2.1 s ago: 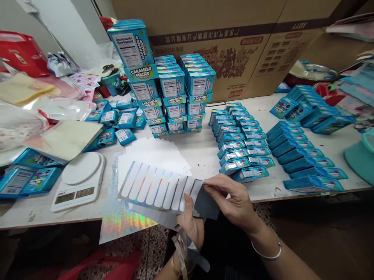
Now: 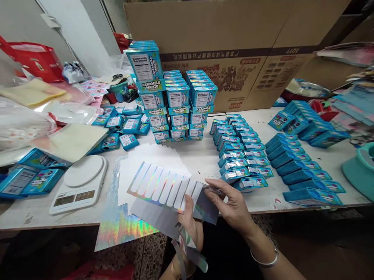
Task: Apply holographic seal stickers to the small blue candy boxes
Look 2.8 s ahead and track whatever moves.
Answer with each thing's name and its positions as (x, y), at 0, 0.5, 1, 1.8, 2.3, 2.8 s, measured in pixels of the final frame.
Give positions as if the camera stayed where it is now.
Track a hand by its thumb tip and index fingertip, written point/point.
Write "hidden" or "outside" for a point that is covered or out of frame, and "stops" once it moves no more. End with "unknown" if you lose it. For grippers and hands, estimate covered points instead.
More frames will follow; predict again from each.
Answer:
holographic sticker sheet: (172, 192) (169, 193) (173, 196) (191, 204) stops
white backing sheet: hidden (160, 220) (198, 253) stops
right hand: (208, 194)/(203, 185) (198, 194)/(198, 188) (198, 191)/(196, 191) (213, 193)/(202, 190) (213, 192)/(206, 181) (218, 193)/(207, 187)

